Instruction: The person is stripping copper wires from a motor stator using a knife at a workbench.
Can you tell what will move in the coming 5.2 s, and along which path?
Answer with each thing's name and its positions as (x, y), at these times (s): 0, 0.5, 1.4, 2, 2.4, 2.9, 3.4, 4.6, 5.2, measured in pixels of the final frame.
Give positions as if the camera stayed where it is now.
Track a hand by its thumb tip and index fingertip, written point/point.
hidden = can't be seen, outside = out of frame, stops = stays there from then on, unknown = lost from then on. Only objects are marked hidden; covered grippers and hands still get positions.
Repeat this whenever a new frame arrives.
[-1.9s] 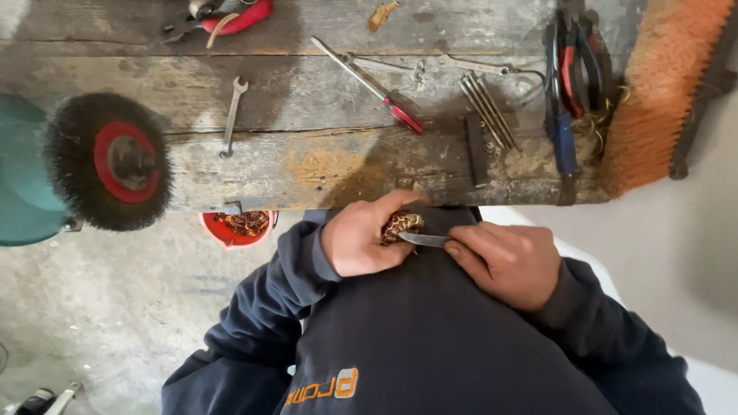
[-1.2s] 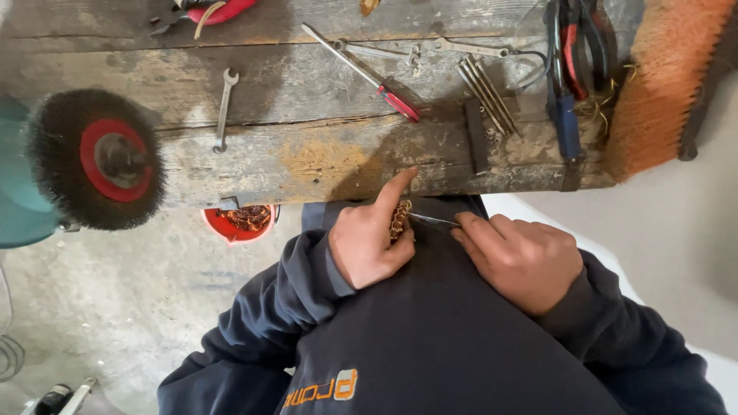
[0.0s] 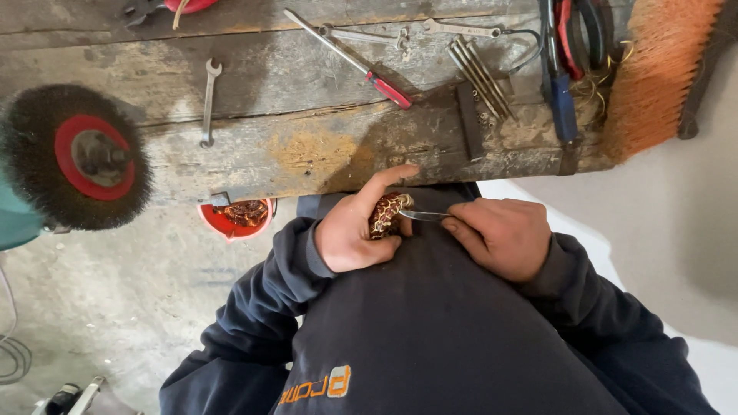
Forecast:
small knife with dark handle: (437, 216) (435, 217) (440, 212) (436, 214) (438, 213) (426, 215) (425, 156) (427, 190) (423, 183)
copper stator winding ring: (389, 214) (389, 217) (394, 222) (395, 213) (394, 215) (398, 215) (374, 212) (383, 189) (391, 184)
left hand: (392, 244)/(416, 171) (388, 245)/(417, 174) (381, 249)/(438, 192) (388, 241)/(433, 178) (389, 244)/(433, 181) (392, 246)/(440, 179) (356, 222)/(400, 161) (367, 206)/(369, 157) (384, 214)/(377, 185)
right hand: (445, 225)/(453, 215) (442, 227)/(447, 217) (454, 211)/(451, 197) (446, 219)/(450, 206) (451, 219)/(456, 206) (440, 220)/(439, 208) (424, 165)/(428, 150) (398, 217)/(399, 209) (400, 209)/(398, 204)

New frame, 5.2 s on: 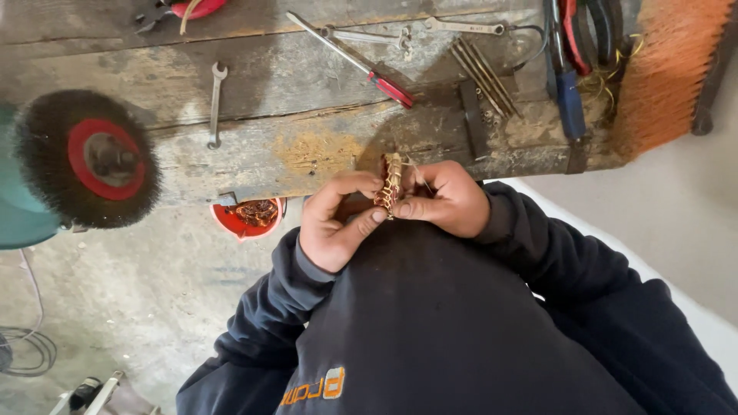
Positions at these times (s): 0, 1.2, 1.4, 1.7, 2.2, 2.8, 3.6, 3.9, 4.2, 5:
small knife with dark handle: (422, 184) (425, 180) (424, 178) (431, 183) (443, 185) (448, 180) (445, 159) (436, 158) (442, 155) (461, 155)
copper stator winding ring: (390, 186) (409, 184) (408, 181) (407, 180) (403, 182) (402, 177) (399, 170) (396, 162) (404, 159) (403, 177)
left hand: (383, 215)/(376, 186) (395, 217)/(392, 180) (397, 211)/(394, 177) (395, 212)/(395, 174) (389, 208)/(382, 184) (362, 211)/(342, 201) (402, 211)/(385, 184) (383, 194)/(378, 179) (380, 190)/(370, 195) (332, 169)/(325, 125)
right hand: (399, 210)/(398, 205) (394, 191)/(400, 174) (398, 187)/(399, 172) (415, 191)/(400, 189) (412, 196)/(404, 194) (422, 185)/(413, 188) (413, 171)/(409, 176) (404, 167)/(401, 173) (411, 162)/(412, 170) (439, 164)/(417, 173)

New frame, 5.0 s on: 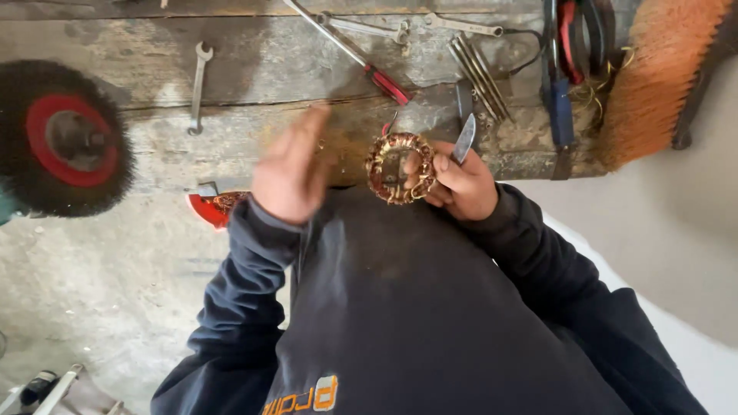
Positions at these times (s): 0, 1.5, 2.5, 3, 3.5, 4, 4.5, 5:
small knife with dark handle: (461, 148) (450, 215) (431, 172) (444, 213) (436, 210) (436, 172) (429, 180) (420, 185)
copper stator winding ring: (400, 168) (394, 223) (388, 222) (388, 227) (388, 221) (392, 197) (392, 195) (393, 185)
left hand: (327, 157)/(323, 108) (383, 240)/(382, 237) (387, 252)/(385, 230) (387, 253)/(388, 233) (394, 238)/(388, 228) (398, 199)/(391, 194) (380, 196)/(384, 178) (385, 205)/(375, 179)
right hand: (438, 156)/(415, 165) (408, 231)/(410, 211) (424, 162)/(404, 149) (408, 238)/(400, 216) (405, 222)/(404, 207) (401, 187)/(400, 178) (395, 190)/(401, 174) (399, 181)/(401, 163)

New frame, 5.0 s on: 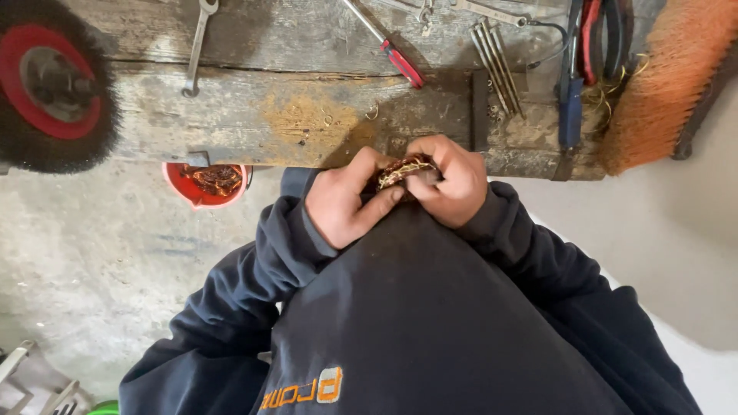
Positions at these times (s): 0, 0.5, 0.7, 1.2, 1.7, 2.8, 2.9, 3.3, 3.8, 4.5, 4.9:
small knife with dark handle: (431, 176) (441, 194) (449, 185) (468, 227) (453, 245) (530, 189) (527, 182) (516, 189) (466, 171) (432, 194) (441, 187)
copper stator winding ring: (406, 174) (421, 192) (420, 186) (421, 213) (422, 225) (457, 187) (455, 187) (449, 184) (408, 170) (398, 188) (404, 187)
left hand: (397, 194)/(390, 166) (413, 221)/(411, 191) (409, 192)/(406, 174) (410, 236)/(419, 213) (383, 221)/(391, 209) (390, 181)/(398, 155) (411, 212)/(422, 169) (416, 212)/(429, 179) (394, 189)/(394, 151) (390, 156)/(387, 158) (399, 189)/(394, 159)
right hand: (410, 171)/(414, 152) (416, 166)/(425, 165) (415, 178)/(432, 132) (416, 218)/(432, 165) (413, 242)/(412, 213) (499, 198)/(470, 174) (494, 197)/(464, 172) (474, 198)/(462, 169) (436, 180)/(436, 143) (402, 187)/(406, 159) (408, 189)/(414, 168)

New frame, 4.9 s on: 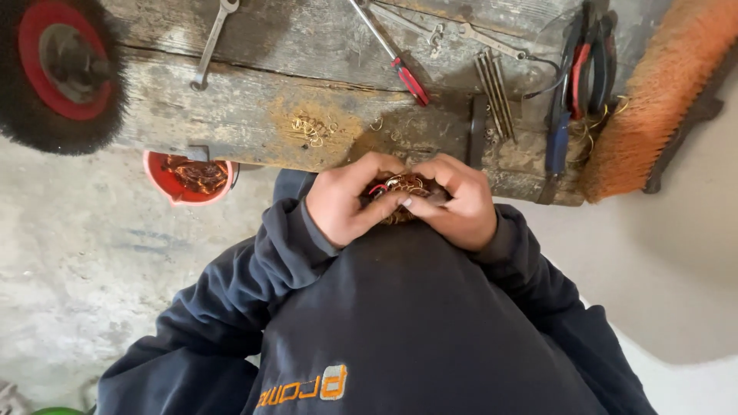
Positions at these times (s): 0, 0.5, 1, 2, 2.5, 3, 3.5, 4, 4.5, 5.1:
small knife with dark handle: (437, 198) (437, 200) (435, 199) (430, 217) (429, 227) (421, 228) (427, 211) (433, 204) (465, 197) (517, 146)
copper stator winding ring: (404, 196) (409, 199) (408, 221) (415, 233) (393, 235) (398, 239) (395, 223) (393, 224) (397, 214) (378, 228)
left hand: (399, 196)/(397, 167) (395, 199)/(407, 175) (387, 207)/(397, 189) (412, 218)/(426, 208) (393, 268)/(402, 226) (401, 274)/(407, 247) (398, 265)/(388, 224) (399, 248)/(395, 226) (408, 254)/(406, 196) (387, 264)/(398, 239)
right hand: (406, 198)/(413, 179) (416, 213)/(416, 186) (412, 219)/(395, 212) (419, 252)/(404, 243) (420, 251)/(405, 247) (414, 244)/(413, 255) (412, 215)/(404, 218) (414, 204)/(407, 209) (437, 187)/(431, 190) (493, 143)/(477, 146)

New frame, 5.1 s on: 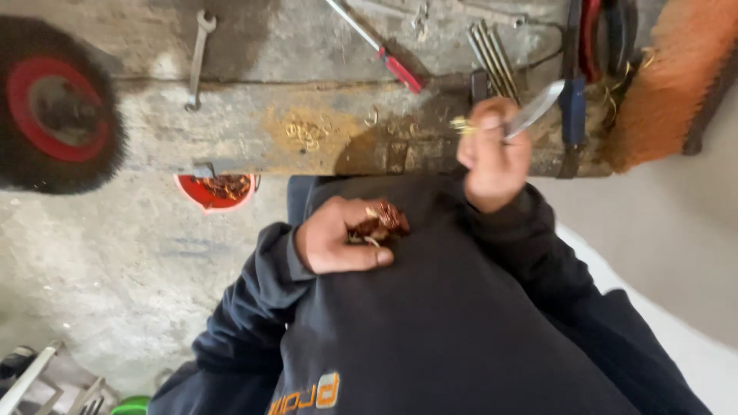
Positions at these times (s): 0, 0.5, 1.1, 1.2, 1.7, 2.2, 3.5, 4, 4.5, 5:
small knife with dark handle: (521, 119) (381, 125) (414, 150) (404, 157) (425, 149) (456, 131) (518, 124) (494, 122) (548, 103) (510, 109)
copper stator winding ring: (376, 225) (356, 197) (354, 182) (353, 166) (358, 173) (359, 188) (341, 110) (329, 105) stops
small bundle of copper wire: hidden hidden hidden hidden hidden (421, 126) (479, 112) (459, 101) (508, 90) (468, 101)
left hand: (387, 262)/(399, 234) (347, 218)/(377, 192) (334, 172)/(365, 167) (341, 179)/(361, 144) (369, 187)/(369, 157) (369, 199)/(376, 156) (356, 136)/(351, 94) (396, 176)/(407, 183) (318, 132)/(317, 128) (287, 104)/(274, 115)
right hand: (493, 118)/(476, 124) (362, 138)/(371, 118) (377, 179)/(362, 142) (372, 187)/(364, 149) (382, 168)/(389, 153) (413, 139)/(404, 149) (467, 129)/(452, 113) (455, 126)/(439, 124) (516, 107)/(488, 106) (483, 124)/(454, 133)

